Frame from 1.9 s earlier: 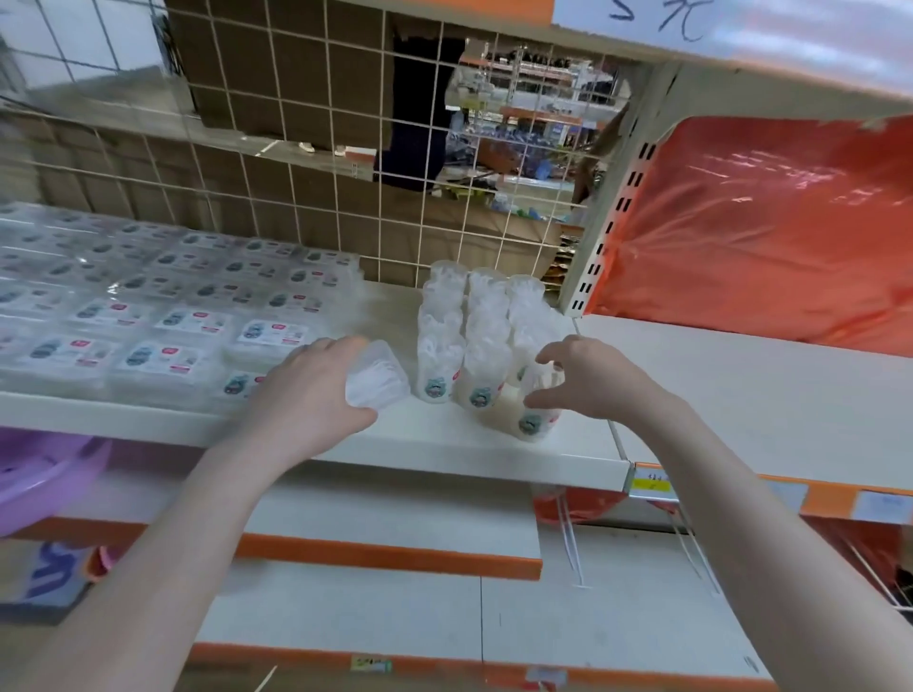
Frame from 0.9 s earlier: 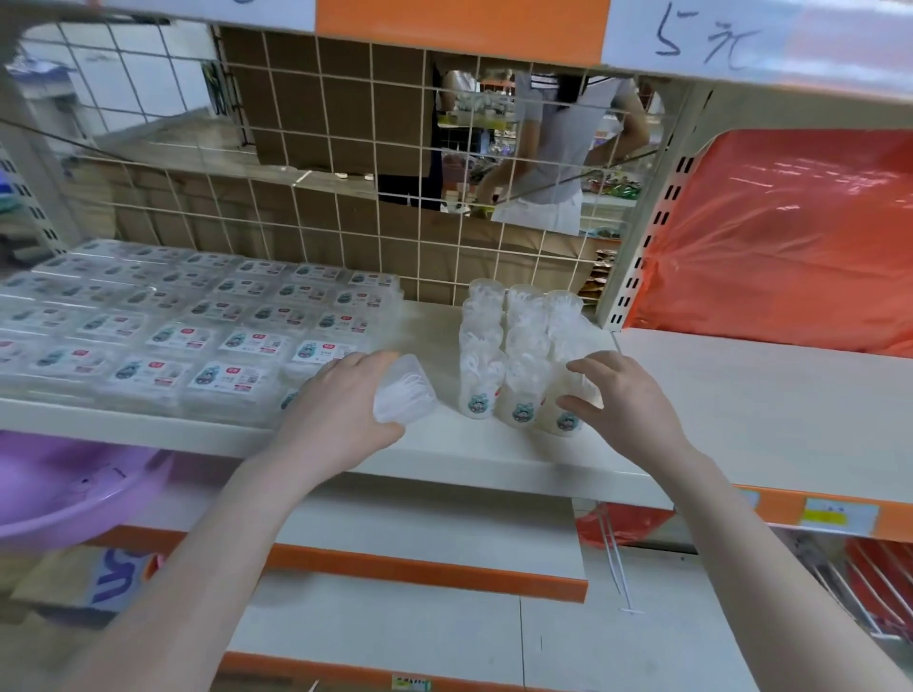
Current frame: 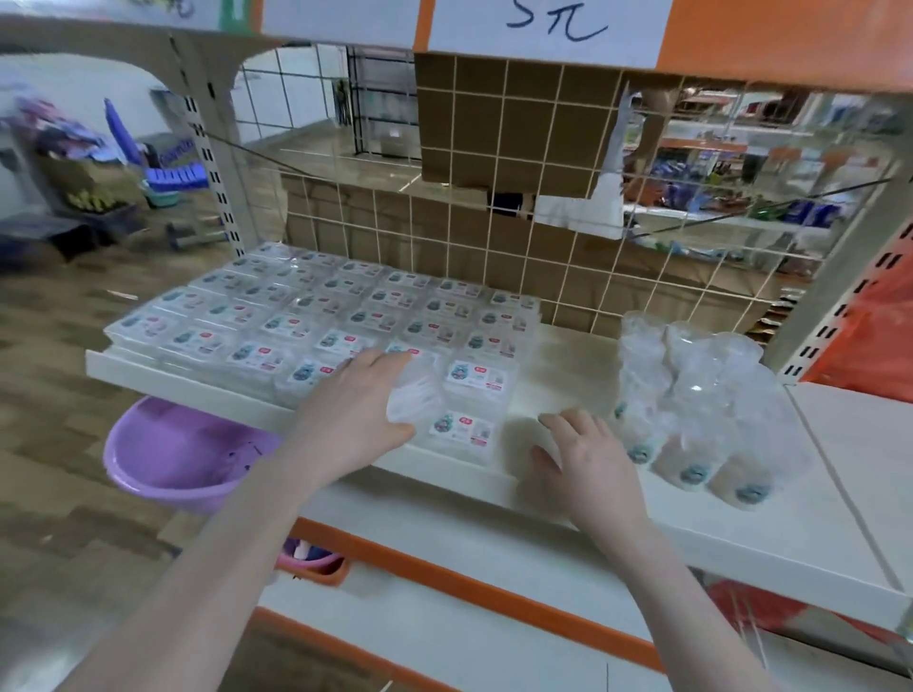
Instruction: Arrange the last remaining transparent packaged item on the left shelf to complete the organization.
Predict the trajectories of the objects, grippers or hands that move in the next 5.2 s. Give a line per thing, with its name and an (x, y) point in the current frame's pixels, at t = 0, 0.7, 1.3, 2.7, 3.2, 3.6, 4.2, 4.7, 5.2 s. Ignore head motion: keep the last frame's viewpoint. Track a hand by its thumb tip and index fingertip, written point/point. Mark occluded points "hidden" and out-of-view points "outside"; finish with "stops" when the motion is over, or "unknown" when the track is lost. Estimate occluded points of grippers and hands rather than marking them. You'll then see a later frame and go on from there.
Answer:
clear rectangular plastic box with label: (412, 392) (440, 375) (430, 354) (469, 418) (474, 420) (452, 411) stops
left hand: (413, 418)/(411, 340) (436, 386)/(444, 340) (441, 322)/(451, 317) (468, 435)/(495, 384) (463, 438)/(480, 383) (386, 395)/(389, 343) (134, 335)/(180, 305) (126, 340)/(181, 290) (169, 343)/(194, 288)
right hand: (539, 446)/(542, 420) (529, 432)/(535, 414) (529, 432)/(534, 411) (553, 427)/(553, 419) (551, 432)/(553, 425) (527, 379)/(534, 363) (321, 345)/(336, 338) (221, 363)/(252, 317) (239, 366)/(259, 314)

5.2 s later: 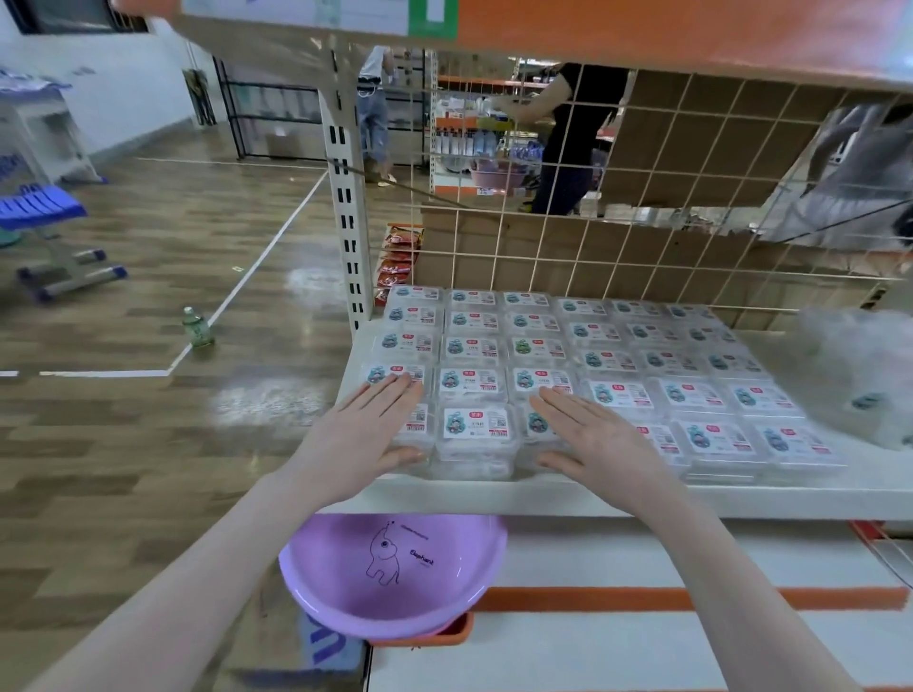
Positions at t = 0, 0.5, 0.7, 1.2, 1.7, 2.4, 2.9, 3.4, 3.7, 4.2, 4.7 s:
left hand: (429, 443)/(423, 367) (421, 449)/(426, 367) (425, 452)/(429, 367) (481, 471)/(491, 383) (485, 450)/(491, 374) (560, 447)/(554, 365) (615, 444)/(603, 372) (630, 454)/(627, 375) (629, 455)/(627, 376) (665, 427)/(612, 363) (665, 424)/(603, 365)
right hand: (528, 450)/(524, 382) (536, 451)/(527, 383) (533, 458)/(531, 382) (603, 466)/(605, 387) (603, 451)/(608, 381) (697, 476)/(710, 403) (703, 469)/(697, 403) (770, 477)/(765, 394) (764, 461)/(764, 387) (784, 401)/(776, 369) (779, 355)/(744, 365)

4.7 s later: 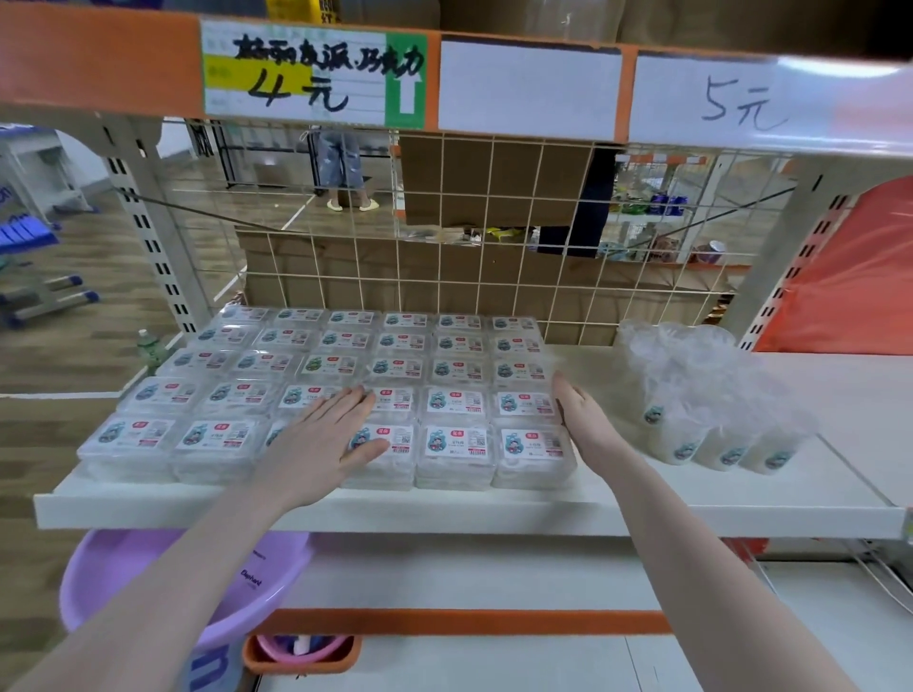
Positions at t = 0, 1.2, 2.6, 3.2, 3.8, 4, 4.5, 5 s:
left hand: (386, 437)/(373, 381) (381, 437)/(375, 380) (210, 370)/(170, 379) (209, 372)/(178, 372) (314, 373)/(285, 350) (382, 380)/(350, 354) (624, 419)/(577, 376) (723, 429)/(702, 367)
right hand: (552, 369)/(547, 380) (531, 329)/(523, 348) (447, 354)/(464, 336) (441, 365)/(461, 346) (519, 395)/(538, 377) (586, 398)/(601, 387) (815, 440)/(823, 419) (814, 451)/(808, 421)

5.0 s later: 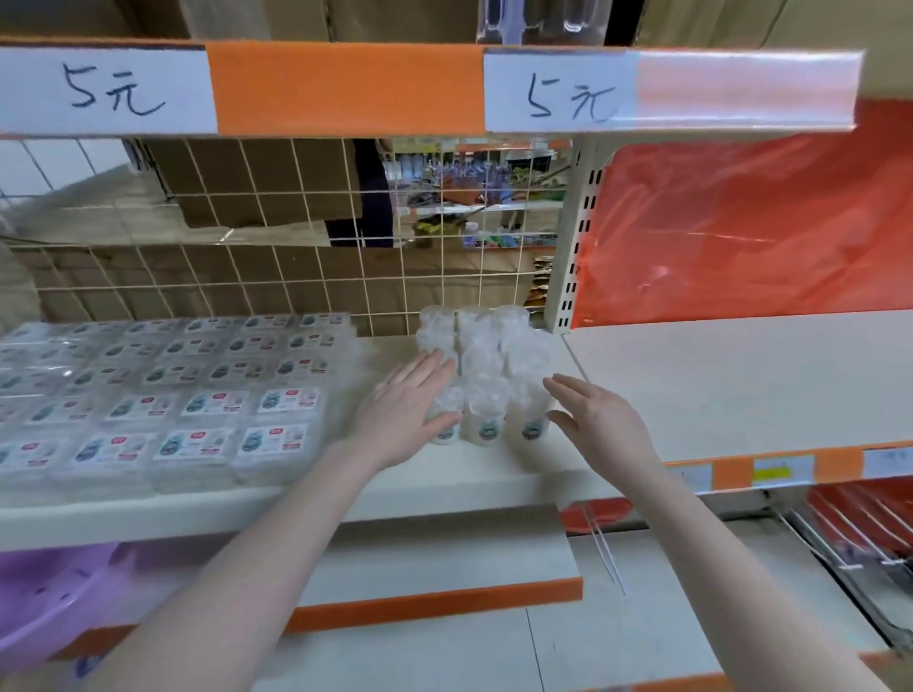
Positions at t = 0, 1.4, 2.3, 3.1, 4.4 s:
left hand: (462, 406)/(452, 347) (453, 398)/(437, 349) (434, 353)/(424, 329) (440, 333)/(432, 309) (453, 392)/(447, 347)
right hand: (555, 420)/(552, 391) (532, 373)/(535, 354) (520, 337)/(523, 325) (501, 325)/(511, 307) (478, 309)/(469, 298)

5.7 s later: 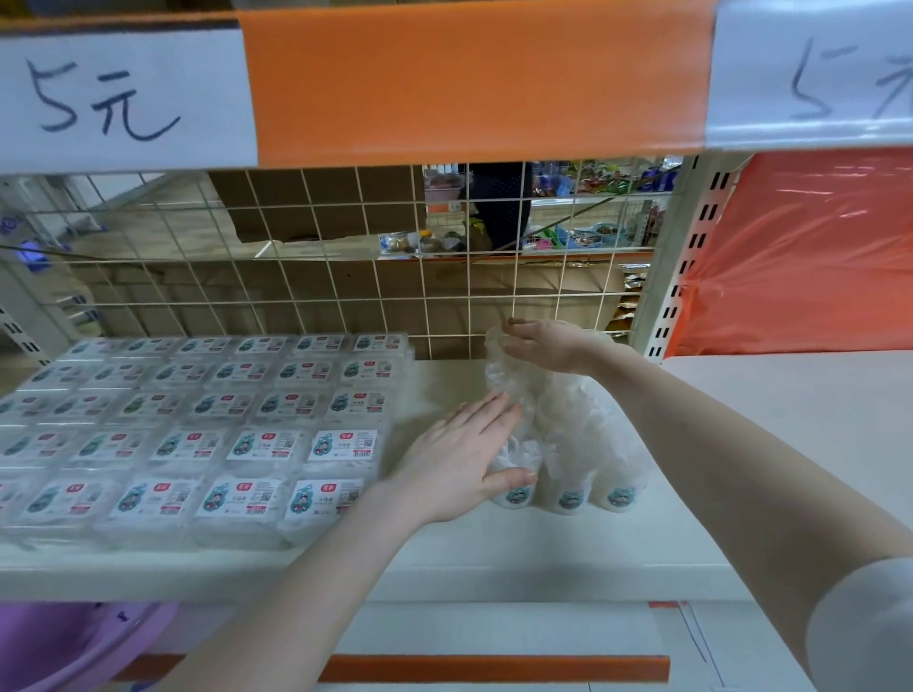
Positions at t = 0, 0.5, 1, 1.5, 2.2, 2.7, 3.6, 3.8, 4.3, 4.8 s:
left hand: (532, 468)/(522, 393) (532, 464)/(521, 388) (533, 465)/(523, 390) (537, 469)/(525, 391) (535, 464)/(527, 393) (534, 482)/(524, 392) (361, 513)/(338, 428) (279, 517)/(265, 434) (201, 527)/(209, 453) (199, 526)/(209, 455)
right hand: (502, 342)/(503, 324) (506, 349)/(511, 317) (527, 339)/(535, 322) (590, 370)/(587, 341) (630, 482)/(616, 441) (588, 480)/(581, 454) (543, 493)/(547, 458) (465, 518)/(468, 480) (333, 552)/(328, 497) (347, 568)/(332, 508)

